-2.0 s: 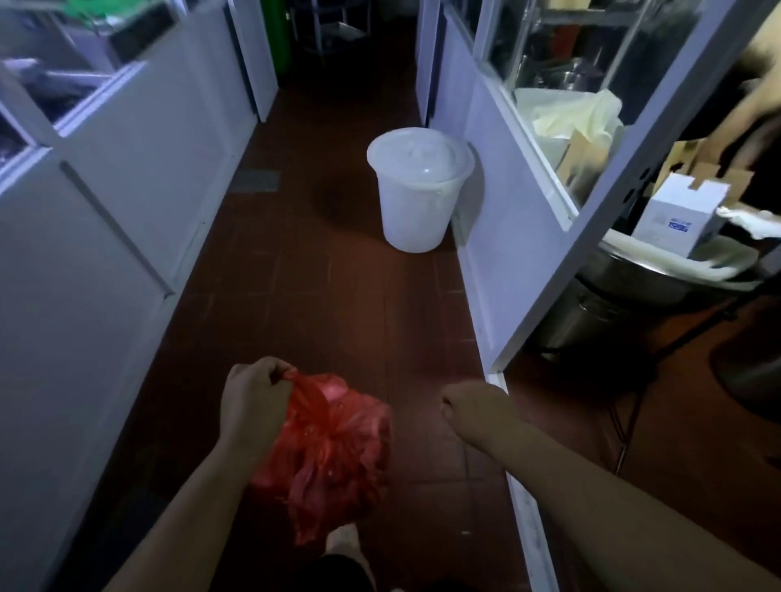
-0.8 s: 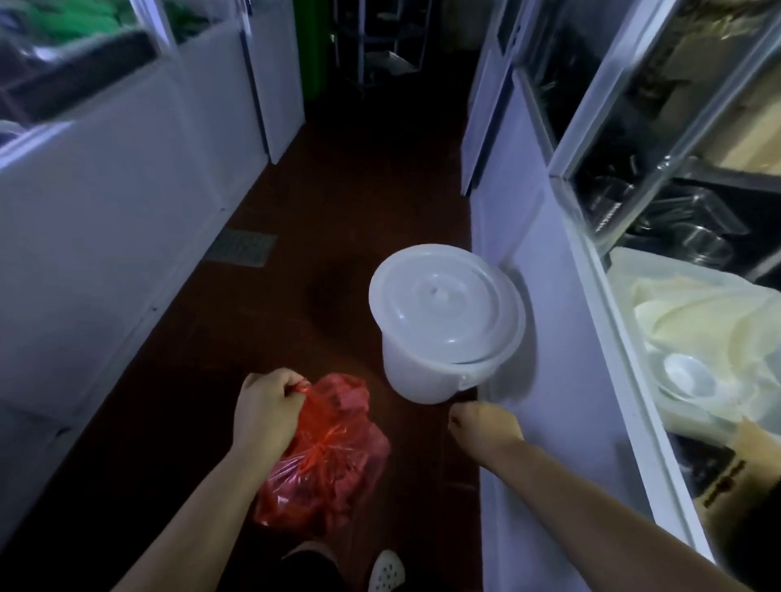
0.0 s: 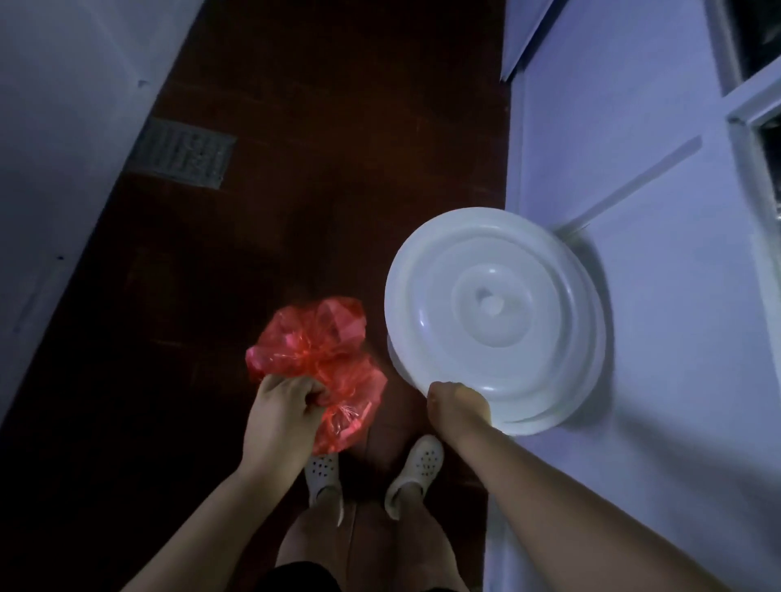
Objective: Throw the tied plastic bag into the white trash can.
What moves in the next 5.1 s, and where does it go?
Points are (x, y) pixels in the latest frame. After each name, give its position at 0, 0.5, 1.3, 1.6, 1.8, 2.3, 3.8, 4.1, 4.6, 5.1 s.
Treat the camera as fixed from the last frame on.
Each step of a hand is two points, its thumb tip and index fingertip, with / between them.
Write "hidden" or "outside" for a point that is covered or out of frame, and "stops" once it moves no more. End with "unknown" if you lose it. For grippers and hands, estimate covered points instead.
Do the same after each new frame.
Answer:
tied red plastic bag: (322, 369) (320, 360) (426, 327) (568, 324) (638, 328) (517, 336) hidden hidden hidden hidden
round white trash can lid: (488, 312) (489, 311) (561, 239) (622, 230) (622, 238) (566, 268) (505, 326) (509, 315) (506, 308) (503, 310)
left hand: (319, 404)/(327, 398) (311, 381)/(314, 367) (421, 319)/(429, 300) (571, 249)/(595, 240) (609, 248)/(629, 243) (520, 312)/(522, 312) (420, 380)/(429, 379) (410, 362)/(420, 367) (426, 376)/(447, 363) (432, 399)/(451, 387)
right hand: (443, 400)/(434, 397) (415, 388)/(422, 362) (594, 336)/(599, 304) (722, 309)/(714, 285) (738, 326)/(724, 297) (660, 333)/(647, 317) (466, 440)/(475, 405) (466, 417)/(468, 393) (487, 419)/(485, 399) (502, 436)/(504, 412)

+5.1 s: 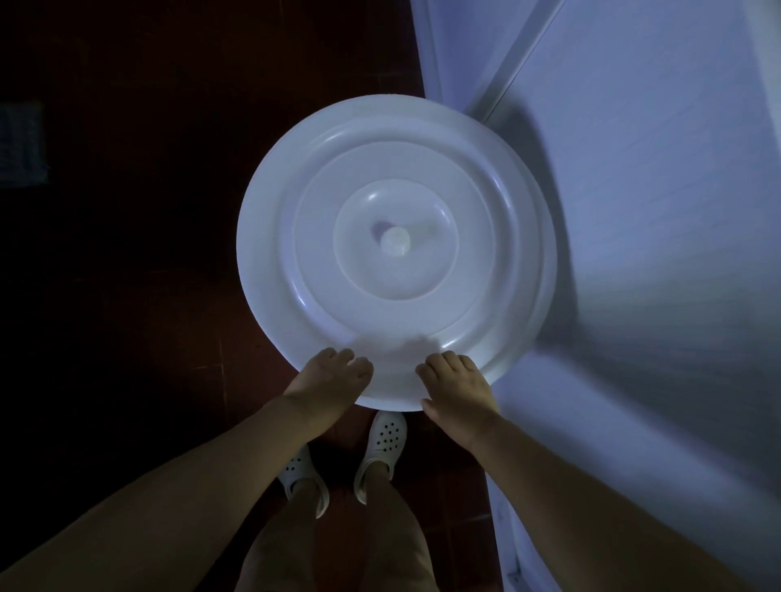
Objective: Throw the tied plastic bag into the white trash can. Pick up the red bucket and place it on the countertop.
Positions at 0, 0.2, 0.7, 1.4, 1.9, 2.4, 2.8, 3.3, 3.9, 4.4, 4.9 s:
round white trash can lid: (392, 249) (388, 253) (256, 344) (256, 344) hidden hidden hidden hidden hidden hidden hidden
left hand: (330, 397)/(356, 371) (324, 389)/(356, 356) (62, 424)/(98, 372) outside unknown
right hand: (432, 417)/(428, 385) (442, 421)/(430, 395) (341, 485)/(297, 455) outside unknown

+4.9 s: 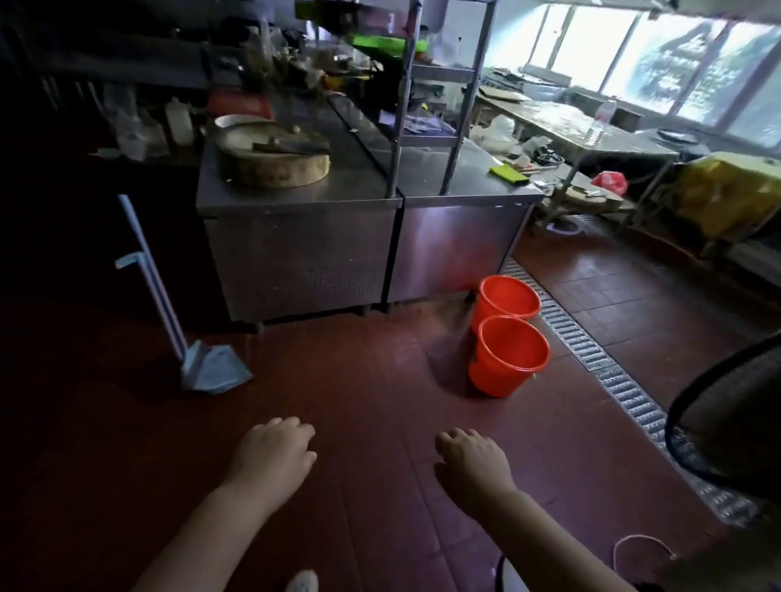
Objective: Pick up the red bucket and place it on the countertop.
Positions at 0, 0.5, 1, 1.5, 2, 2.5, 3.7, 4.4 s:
left hand: (319, 444)/(316, 428) (406, 291)/(406, 287) (477, 233)/(475, 232) (549, 218)/(550, 219) (616, 238)/(613, 239) (641, 234)/(636, 235) (552, 222)/(543, 224) (532, 296)/(529, 302)
right hand: (437, 453)/(436, 446) (478, 323)/(481, 324) (536, 261)/(537, 265) (598, 245)/(600, 250) (669, 268)/(670, 272) (691, 251)/(691, 252) (559, 209)/(557, 213) (522, 272)/(514, 271)

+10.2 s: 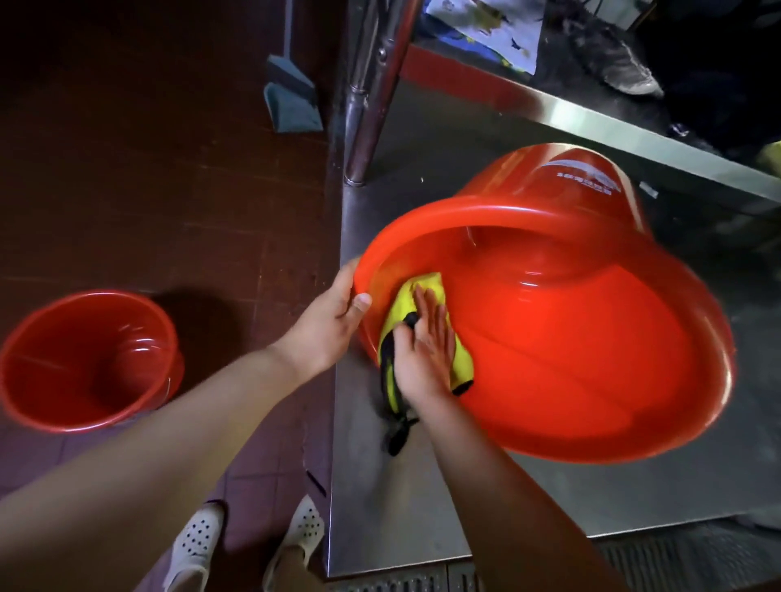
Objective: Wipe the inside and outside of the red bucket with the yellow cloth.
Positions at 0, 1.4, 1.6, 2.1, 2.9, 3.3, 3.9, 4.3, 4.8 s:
red plastic bucket: (545, 308) (521, 294) (510, 280) (514, 308) (507, 292) (534, 311) (518, 320) (529, 342) (512, 324)
yellow cloth with black trim: (423, 345) (458, 296) (466, 283) (397, 358) (451, 289) (396, 356) (473, 301) (395, 371) (467, 306)
left hand: (371, 291)/(377, 253) (348, 258)/(337, 258) (343, 279)/(340, 274) (334, 333)/(340, 315) (333, 329)/(338, 325) (341, 317)/(337, 316) (340, 328)/(344, 321) (345, 345)/(346, 332) (342, 287)/(334, 285)
right hand: (400, 321)/(419, 285) (427, 281)/(449, 252) (429, 268)/(452, 241) (351, 355)/(382, 309) (416, 275)/(440, 246) (354, 356)/(383, 300) (439, 291)/(461, 260) (348, 380)/(381, 324) (435, 292)/(461, 263)

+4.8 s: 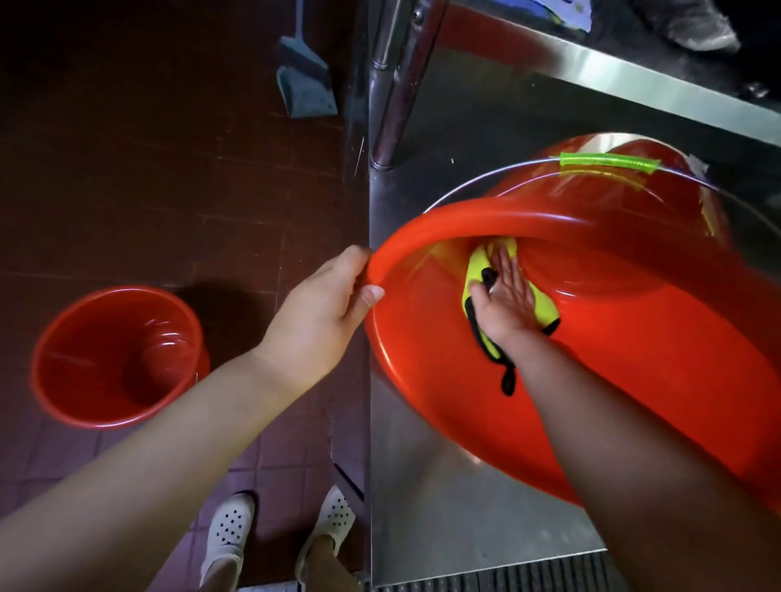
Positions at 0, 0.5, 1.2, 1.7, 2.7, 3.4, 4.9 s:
red plastic bucket: (588, 323) (582, 320) (577, 302) (594, 321) (590, 340) (564, 316) (572, 318)
yellow cloth with black trim: (506, 297) (446, 338) (506, 290) (436, 366) (421, 363) (493, 295) (432, 336)
left hand: (385, 284)/(377, 281) (371, 314)/(364, 308) (378, 305)/(370, 276) (381, 335)/(377, 322) (375, 323)/(372, 315) (366, 325)/(370, 322) (355, 302)/(340, 298)
right hand: (472, 282)/(500, 250) (400, 334)/(437, 287) (467, 272)/(497, 246) (395, 375)/(421, 313) (375, 382)/(404, 319) (452, 280)/(485, 253) (391, 332)/(426, 277)

